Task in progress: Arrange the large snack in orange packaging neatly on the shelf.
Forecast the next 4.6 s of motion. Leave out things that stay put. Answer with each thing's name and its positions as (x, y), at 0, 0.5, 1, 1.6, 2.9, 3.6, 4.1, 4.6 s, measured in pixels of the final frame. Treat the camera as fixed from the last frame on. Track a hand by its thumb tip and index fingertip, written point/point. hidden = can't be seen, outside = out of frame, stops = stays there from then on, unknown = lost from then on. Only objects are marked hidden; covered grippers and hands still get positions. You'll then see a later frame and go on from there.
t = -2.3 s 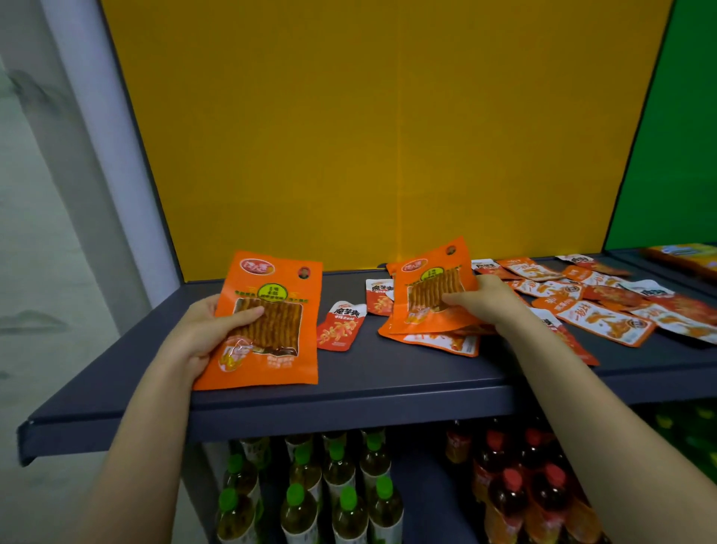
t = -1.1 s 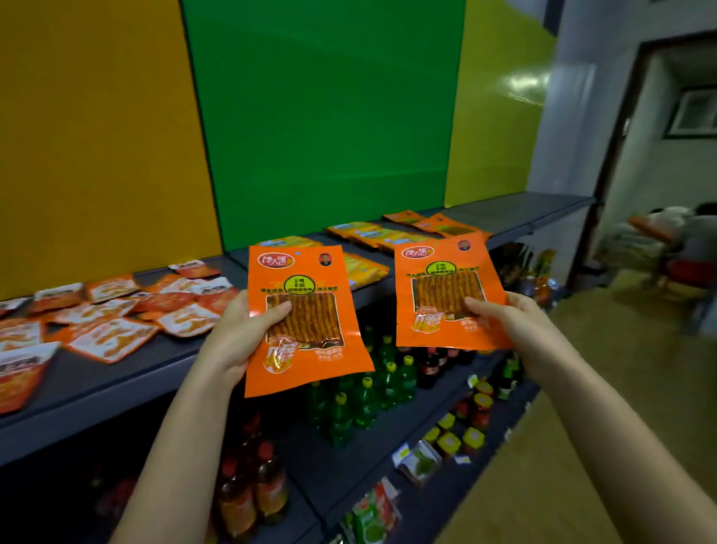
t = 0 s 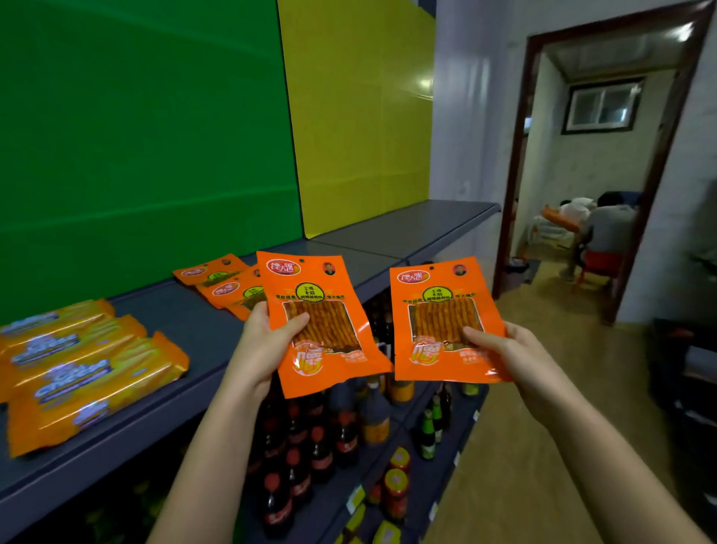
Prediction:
large orange snack pack: (319, 321) (377, 266) (351, 239) (320, 247) (318, 238) (318, 238) hidden hidden
large orange snack pack: (445, 321) (461, 262) (424, 234) (387, 233) (374, 246) (393, 242) hidden hidden
left hand: (307, 310)/(298, 297) (373, 264)/(367, 258) (349, 236)/(342, 234) (317, 245)/(306, 254) (331, 248)/(319, 251) (338, 418)/(322, 469) unknown
right hand: (460, 327)/(458, 326) (474, 261)/(470, 260) (433, 234)/(428, 235) (390, 231)/(387, 235) (374, 241)/(376, 240) (345, 291)/(329, 290) outside unknown

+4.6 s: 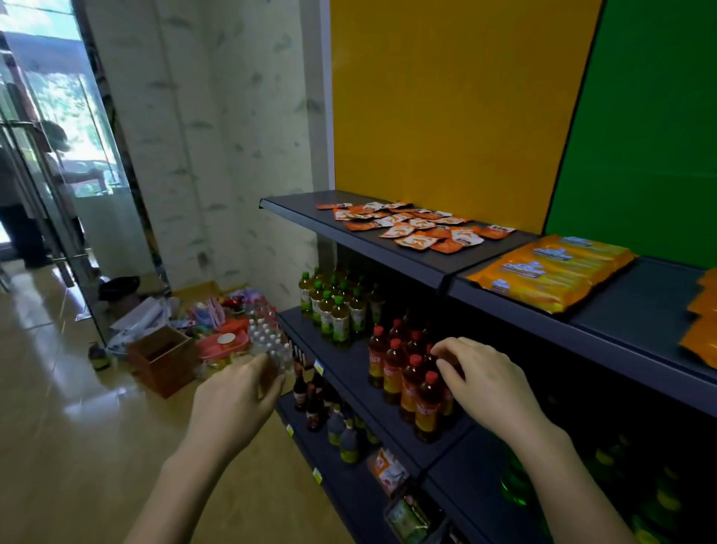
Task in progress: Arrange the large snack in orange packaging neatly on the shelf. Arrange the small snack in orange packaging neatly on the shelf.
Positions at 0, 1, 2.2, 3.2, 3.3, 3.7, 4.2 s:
small orange snack packet: hidden (401, 233) (405, 216) (402, 227) (404, 226) (423, 210) (484, 203)
small orange snack packet: hidden (391, 231) (391, 231) (391, 231) (388, 236) (406, 223) (465, 206)
small orange snack packet: hidden (393, 216) (393, 216) (398, 212) (401, 212) (397, 197) (447, 213)
left hand: (288, 369)/(277, 368) (329, 220)/(327, 222) (381, 211)/(386, 214) (400, 220)/(387, 215) (400, 220)/(392, 217) (402, 198)/(402, 196) (452, 212)/(449, 214)
right hand: (436, 350)/(428, 340) (407, 224)/(407, 223) (399, 207)/(417, 209) (394, 225)/(416, 226) (396, 224)/(418, 223) (419, 214)/(422, 211) (478, 204)/(486, 202)

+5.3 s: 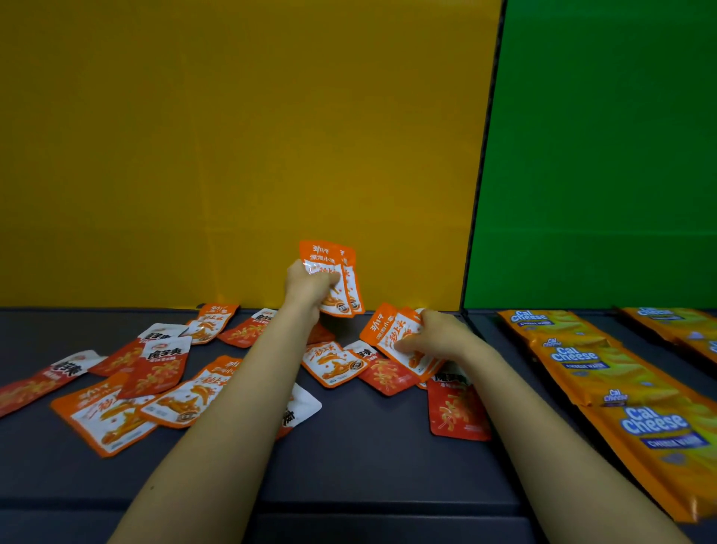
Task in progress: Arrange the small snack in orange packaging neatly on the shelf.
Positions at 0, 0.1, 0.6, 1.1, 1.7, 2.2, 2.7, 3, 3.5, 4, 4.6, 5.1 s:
small orange snack packet: (400, 338) (399, 338) (386, 344) (393, 317) (506, 268) outside hidden hidden hidden hidden outside outside
small orange snack packet: hidden hidden hidden (374, 305) (517, 315) outside hidden hidden hidden hidden hidden outside
small orange snack packet: hidden hidden hidden (410, 356) (480, 340) outside hidden hidden hidden hidden outside outside
small orange snack packet: (325, 276) (322, 279) (291, 313) (278, 329) (319, 337) (595, 436) outside hidden hidden hidden outside outside
small orange snack packet: (351, 283) (351, 281) (322, 306) (302, 312) (340, 304) (667, 409) outside hidden hidden hidden hidden hidden
left hand: (338, 276)/(330, 265) (333, 278)/(326, 268) (304, 309)/(299, 305) (291, 323)/(286, 322) (339, 320)/(335, 315) (623, 423)/(633, 417) outside unknown
right hand: (394, 343)/(409, 333) (392, 344)/(410, 337) (381, 350)/(397, 337) (386, 324)/(399, 309) (492, 286)/(508, 272) outside unknown

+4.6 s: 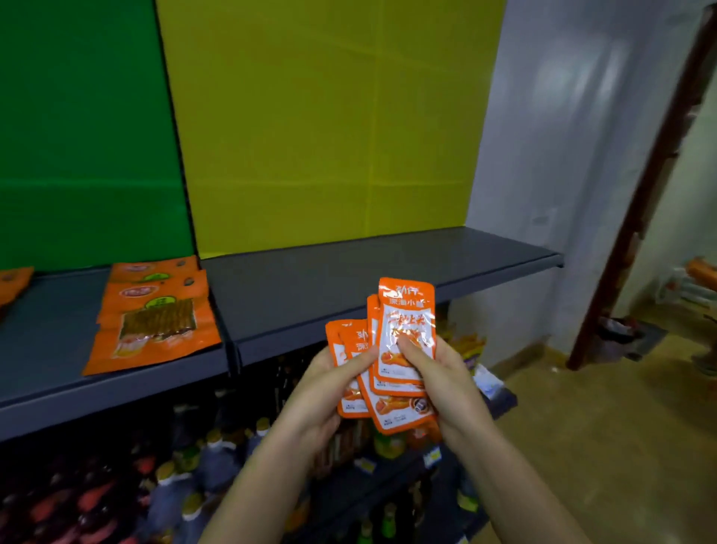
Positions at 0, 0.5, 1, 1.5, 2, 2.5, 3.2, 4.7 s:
small orange snack packet: (406, 329) (302, 244) (286, 236) (274, 256) stops
small orange snack packet: (392, 359) (290, 269) (239, 225) (212, 223) (226, 227) (257, 241) (290, 277) hidden
small orange snack packet: (398, 404) (301, 297) (243, 252) (219, 249) (231, 253) (263, 266) (246, 248) (290, 276)
small orange snack packet: (350, 368) (254, 275) (201, 225) (177, 221) (191, 223) (227, 238) (211, 233) (235, 261)
left hand: (380, 347)/(385, 343) (277, 256)/(283, 256) (218, 223)/(225, 227) (197, 222)/(201, 229) (210, 225)/(215, 232) (247, 236)/(250, 239) (234, 232)/(237, 237) (234, 243)/(244, 250)
right hand: (396, 334)/(389, 330) (301, 248)/(292, 249) (285, 237)/(289, 231) (279, 256)/(287, 248) (272, 250)/(284, 248) (258, 230)/(268, 253) (291, 263)/(308, 276) (290, 258)/(292, 275)

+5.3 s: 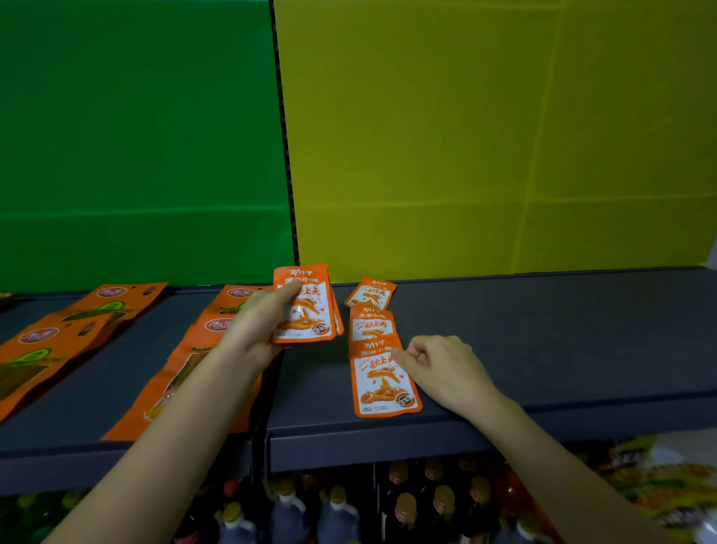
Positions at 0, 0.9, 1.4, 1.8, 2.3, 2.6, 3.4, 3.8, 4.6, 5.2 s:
small orange snack packet: (382, 379) (394, 390) (394, 390) (394, 390) (394, 390) (394, 390) (394, 390) hidden hidden hidden
small orange snack packet: (303, 304) (431, 287) (441, 311) (457, 315) (480, 314) (494, 314) (492, 319) (492, 319) hidden hidden
small orange snack packet: (332, 305) (475, 284) (458, 293) (457, 293) (459, 288) (459, 288) (459, 288) (459, 288) hidden hidden
left hand: (307, 282)/(313, 294) (412, 279)/(422, 279) (428, 303)/(435, 300) (444, 306)/(442, 305) (473, 308)/(458, 309) (482, 307)/(469, 311) (396, 346)/(372, 354) outside unknown
right hand: (389, 342)/(410, 365) (479, 278)/(493, 298) (460, 285)/(478, 300) (464, 282)/(474, 284) (507, 283)/(519, 290) (536, 307)/(549, 317) (508, 316)/(502, 316) (326, 400)/(315, 389) outside unknown

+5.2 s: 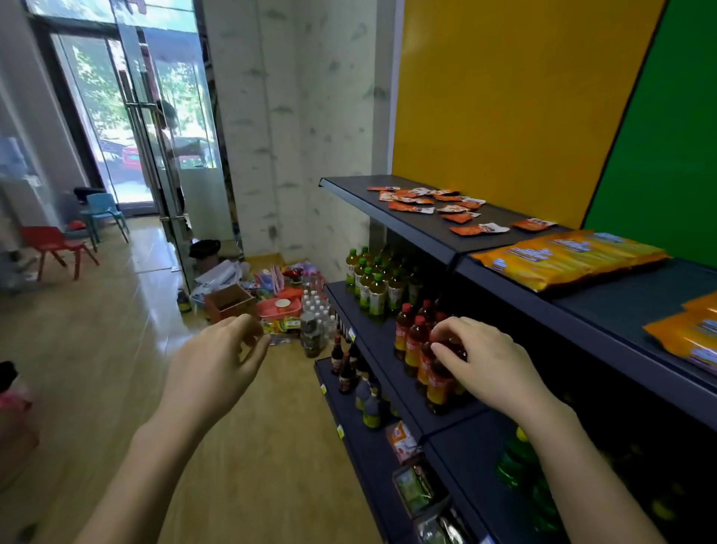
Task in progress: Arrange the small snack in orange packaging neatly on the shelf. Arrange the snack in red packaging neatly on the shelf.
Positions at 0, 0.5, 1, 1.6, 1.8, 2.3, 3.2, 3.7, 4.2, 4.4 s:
small orange snack packet: hidden hidden (405, 192) (405, 192) (405, 192) (401, 192) (379, 194) stops
small orange snack packet: hidden hidden (457, 213) (457, 213) (457, 213) (455, 212) (442, 185) (448, 183) (446, 195) (445, 193)
left hand: (272, 327)/(264, 328) (275, 261)/(272, 262) (329, 216)/(327, 219) (409, 185)/(408, 186) (421, 197)/(417, 195) (422, 198)/(414, 188) (392, 189)/(382, 187) (400, 193)/(391, 183) (402, 193)/(400, 182) (398, 189)/(398, 176)
right hand: (431, 335)/(428, 326) (371, 256)/(374, 254) (399, 215)/(401, 216) (442, 191)/(453, 201) (441, 194)/(461, 207) (441, 204)/(455, 210) (428, 177)/(444, 175) (437, 175)/(452, 180) (434, 188)/(455, 192) (435, 189)/(450, 191)

